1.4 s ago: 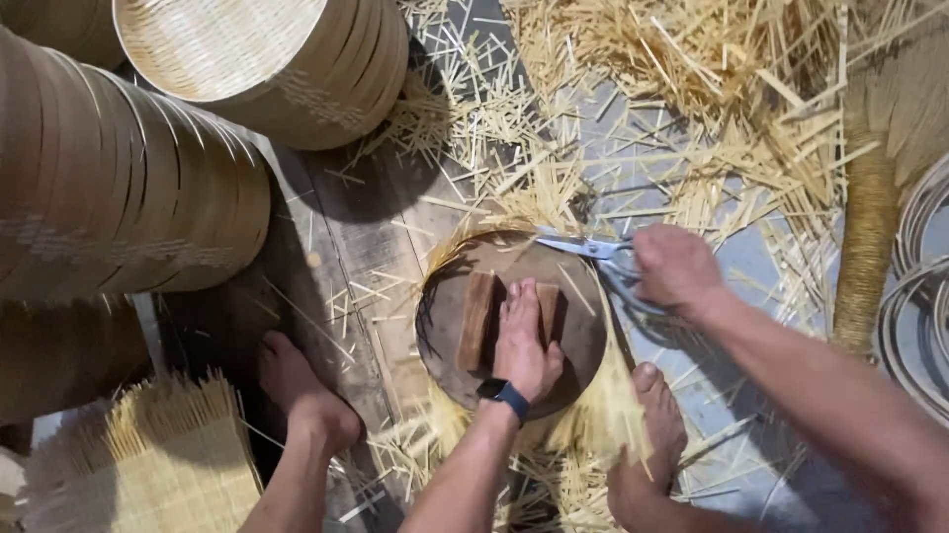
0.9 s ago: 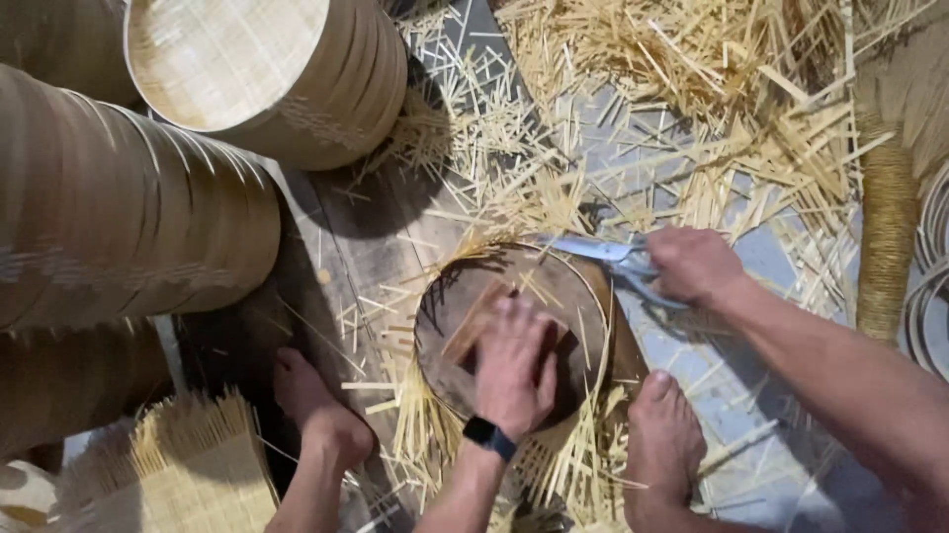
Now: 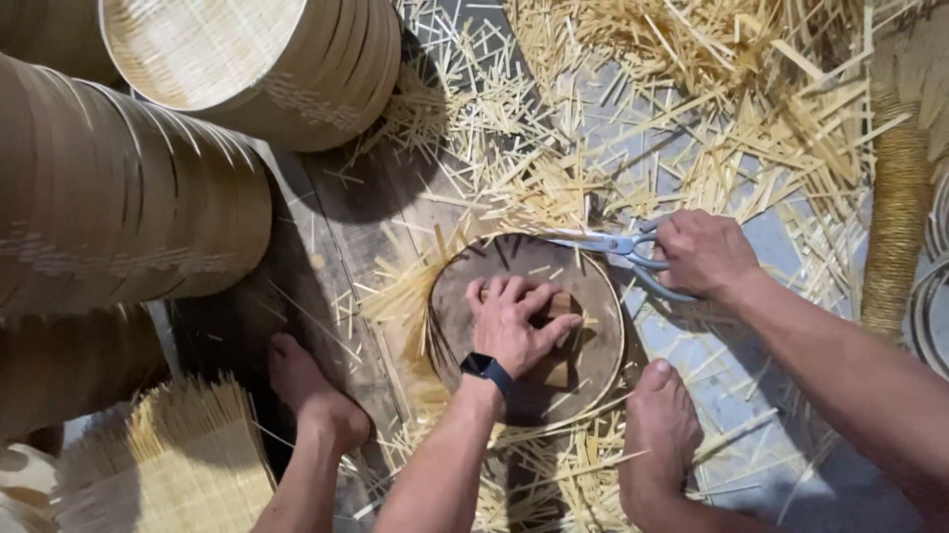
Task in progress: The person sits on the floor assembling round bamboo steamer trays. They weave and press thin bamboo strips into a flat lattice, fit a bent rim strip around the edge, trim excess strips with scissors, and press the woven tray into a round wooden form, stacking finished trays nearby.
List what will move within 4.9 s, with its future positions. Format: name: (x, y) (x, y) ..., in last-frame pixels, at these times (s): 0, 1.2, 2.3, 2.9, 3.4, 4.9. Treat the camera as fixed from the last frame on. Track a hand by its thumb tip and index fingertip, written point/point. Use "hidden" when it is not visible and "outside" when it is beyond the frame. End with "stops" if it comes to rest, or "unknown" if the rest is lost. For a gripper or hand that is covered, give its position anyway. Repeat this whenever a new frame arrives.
blue-handled scissors: (623, 246) (598, 221) (619, 208) (623, 223) (604, 224) (589, 221)
round wooden press disc with two handles: (523, 329) (509, 313) (516, 299) (532, 310) (531, 312) (512, 325)
round woven bamboo tray: (523, 332) (509, 315) (516, 302) (533, 313) (531, 315) (512, 328)
left hand: (575, 315)/(553, 286) (560, 329)/(505, 259) (544, 345)/(556, 287) (566, 295)/(544, 272) (583, 327)/(560, 288) (557, 325)/(493, 280)
right hand: (650, 259)/(664, 236) (620, 225)/(643, 213) (661, 212)/(666, 207) (650, 237)/(667, 213) (635, 234)/(655, 213) (622, 224)/(626, 204)

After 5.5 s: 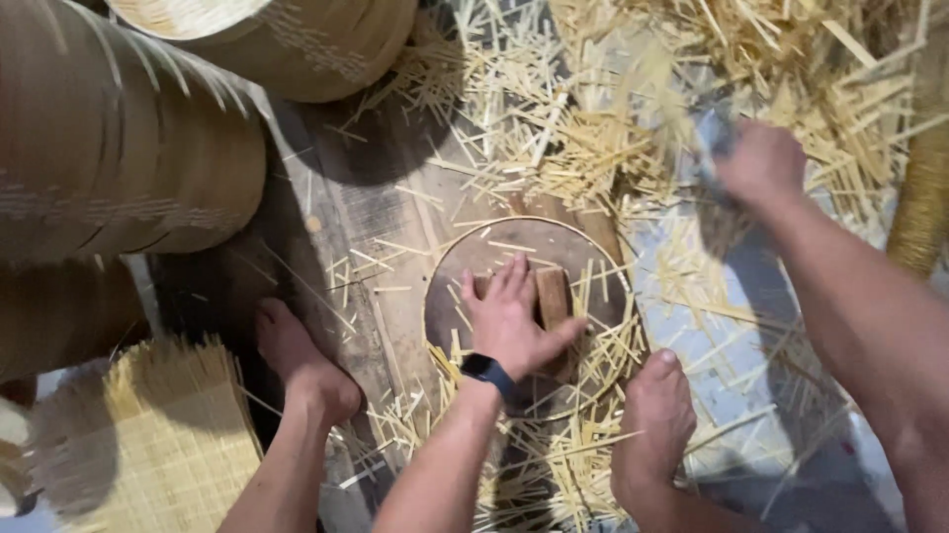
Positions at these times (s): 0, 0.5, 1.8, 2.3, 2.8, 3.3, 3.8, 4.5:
blue-handled scissors: (715, 145) (749, 232) stops
round wooden press disc with two handles: (526, 315) (540, 327) (531, 328) (535, 271) (536, 272) (546, 272) hidden hidden
round woven bamboo tray: (526, 318) (539, 330) (531, 331) (535, 274) (536, 275) (546, 277) (553, 252) (480, 292)
left hand: (576, 326)/(524, 268) (615, 264)/(599, 248) (433, 312)/(427, 318) (485, 350)/(480, 358) (480, 350)/(461, 353) (446, 313)/(457, 320) (484, 309)/(471, 256) (349, 216)/(362, 223)
right hand: (692, 174)/(712, 166) (638, 338)/(650, 325) (624, 348)/(636, 343) (631, 306)/(636, 305) (656, 305)/(657, 297) (488, 307)/(516, 268) (544, 311)/(534, 278) (610, 374)/(604, 376)

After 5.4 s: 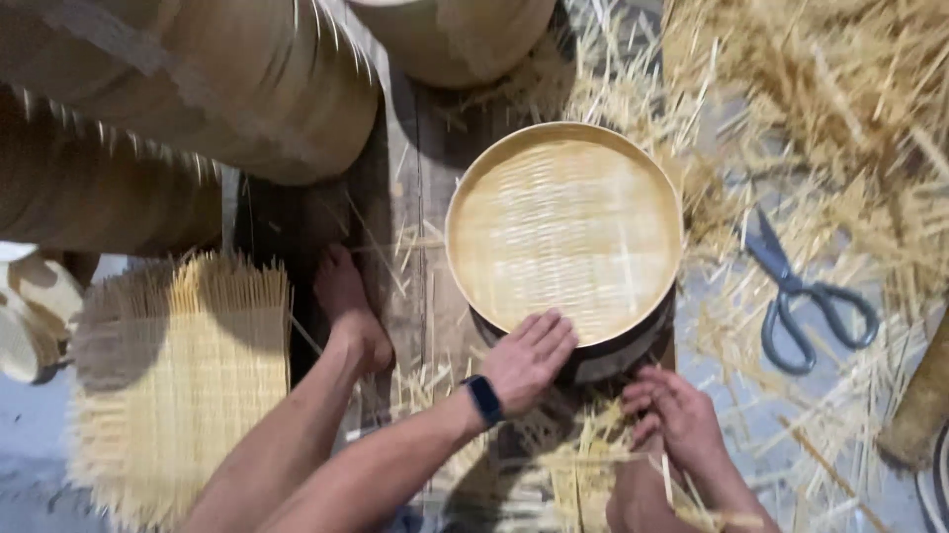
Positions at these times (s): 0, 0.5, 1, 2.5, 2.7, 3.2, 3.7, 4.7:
round woven bamboo tray: (564, 234) outside outside outside stops
square woven bamboo mat: (181, 388) (181, 388) (181, 388) (181, 388) (181, 388) (181, 388) (201, 399) (574, 288)
left hand: (540, 368)/(568, 324) outside (413, 8)/outside (512, 335)/(538, 305) (499, 333)/(522, 304) (465, 329)/(478, 304) (344, 368)/(271, 337) (577, 399)/(599, 370)
right hand: (653, 388)/(641, 375) (666, 407)/(653, 395) (671, 404)/(660, 393) (731, 318)/(731, 320) (649, 320)/(641, 348) (703, 357)/(700, 350) (747, 340)/(746, 334) (699, 283)/(689, 292)

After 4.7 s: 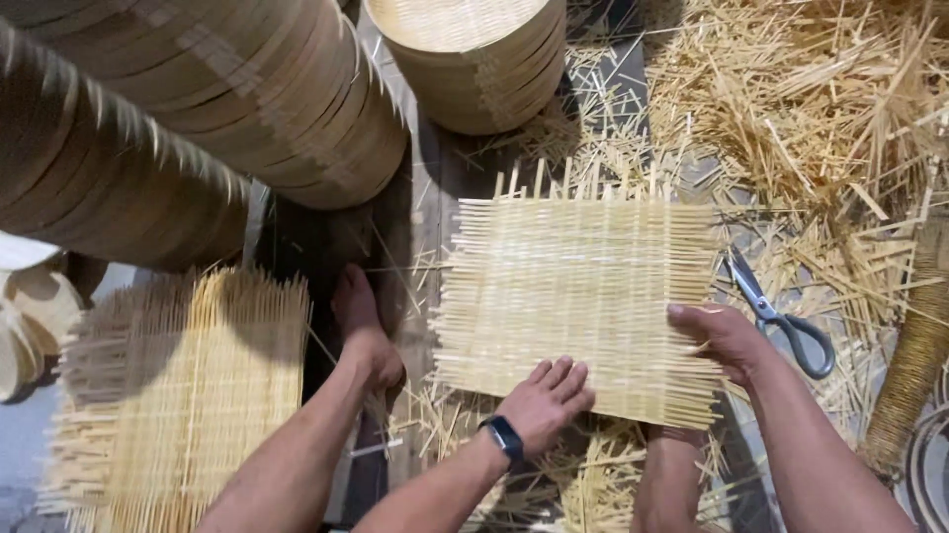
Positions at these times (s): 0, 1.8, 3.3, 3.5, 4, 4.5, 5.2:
square woven bamboo mat: (575, 301) (596, 284) (596, 284) (596, 284) (596, 284) (596, 284) (613, 291)
bamboo rim hoop: hidden outside (601, 268) (595, 288) (585, 291) (589, 289) (615, 295)
left hand: (571, 409)/(593, 382) (427, 190)/(420, 181) (483, 262)/(490, 256) (500, 290)/(490, 276) (493, 287)/(493, 275) (491, 290)/(487, 283) (594, 203)/(590, 195)
right hand: (680, 308)/(669, 318) outside (714, 274)/(720, 240) (700, 281)/(692, 248) (688, 285)/(695, 277) (692, 293)/(701, 286) (564, 382)/(557, 329)

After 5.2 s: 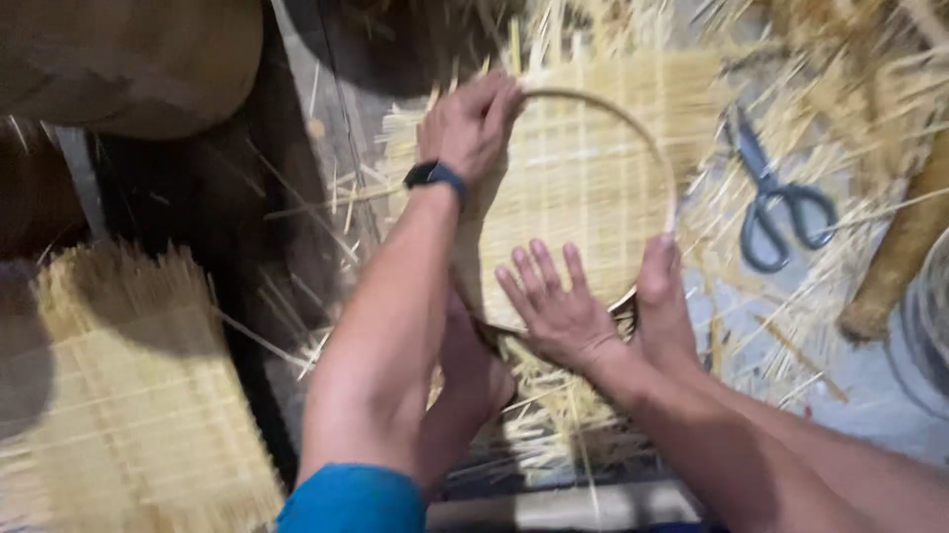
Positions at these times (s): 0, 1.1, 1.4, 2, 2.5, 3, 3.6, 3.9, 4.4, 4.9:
blue-handled scissors: (768, 187) (768, 187) (768, 187) (768, 187) (768, 187) (768, 187) (768, 187) (744, 209) (755, 256) (684, 221)
round wooden press disc with two handles: hidden hidden hidden hidden (592, 215) (553, 263) (558, 255) (544, 282) (545, 264) (567, 262)
square woven bamboo mat: (564, 215) (559, 221) (538, 211) (502, 224) (524, 243) (549, 266) (555, 261) (542, 285) (541, 269) (561, 266)
bamboo rim hoop: (566, 215) (558, 221) (538, 211) (502, 224) hidden hidden hidden hidden (542, 266) (563, 263)
left hand: (524, 98)/(518, 84) (524, 75)/(512, 99) (392, 139)/(383, 125) (368, 218)/(379, 225) (353, 231)/(377, 227) (565, 268)/(465, 275) (546, 277)/(493, 224) (483, 233)/(432, 187) (596, 237)/(513, 213) (608, 274)/(578, 211)
right hand: (524, 327)/(504, 274) (629, 97)/(624, 132) (745, 73)/(723, 97) (627, 230)/(627, 218) (763, 162)/(752, 156) (584, 253)/(573, 187) (586, 268)/(589, 208) (747, 244)/(782, 210) (729, 294)/(758, 276) (710, 257)/(718, 233)

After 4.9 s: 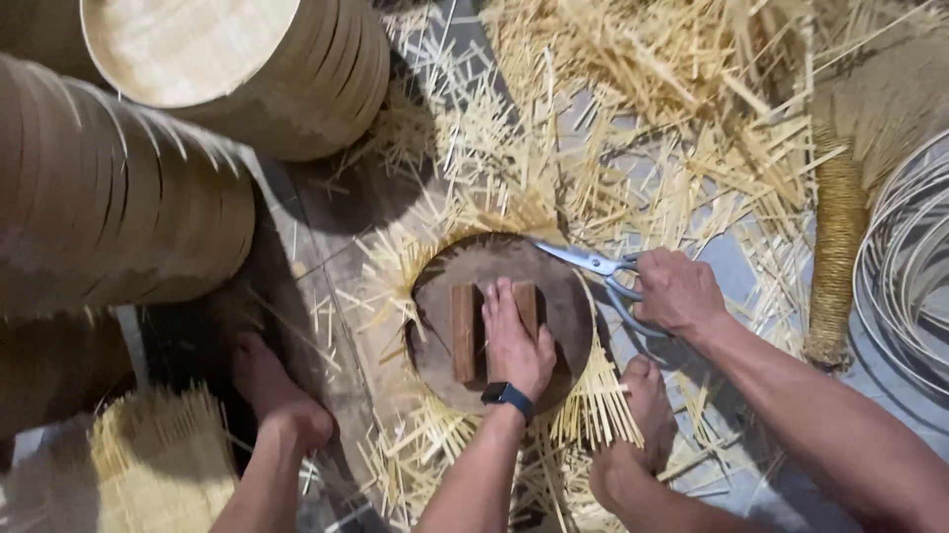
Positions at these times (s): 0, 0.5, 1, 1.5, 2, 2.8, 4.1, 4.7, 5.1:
blue-handled scissors: (608, 268) (614, 264) (585, 258) (573, 259) (585, 263) (579, 258) (591, 256) (554, 263) (559, 260)
round wooden press disc with two handles: (501, 324) (500, 326) (504, 335) (507, 340) (499, 346) stops
square woven bamboo mat: (501, 329) (500, 330) (503, 340) (506, 343) (500, 349) stops
bamboo rim hoop: (501, 326) (500, 328) (504, 337) (506, 340) (500, 346) stops
left hand: (542, 328)/(499, 279) (534, 352)/(519, 290) (521, 381)/(539, 321) (539, 315)/(520, 291) (560, 345)/(539, 318) (545, 353)/(480, 295) (520, 316)/(493, 291) (554, 350)/(529, 320) (554, 360)/(530, 322)
right hand: (639, 295)/(645, 272) (634, 285)/(640, 275) (616, 275)/(634, 256) (603, 276)/(621, 250) (620, 277)/(626, 258) (618, 249)/(619, 252) (630, 266)/(631, 262) (608, 259)/(604, 254) (621, 268)/(619, 258)

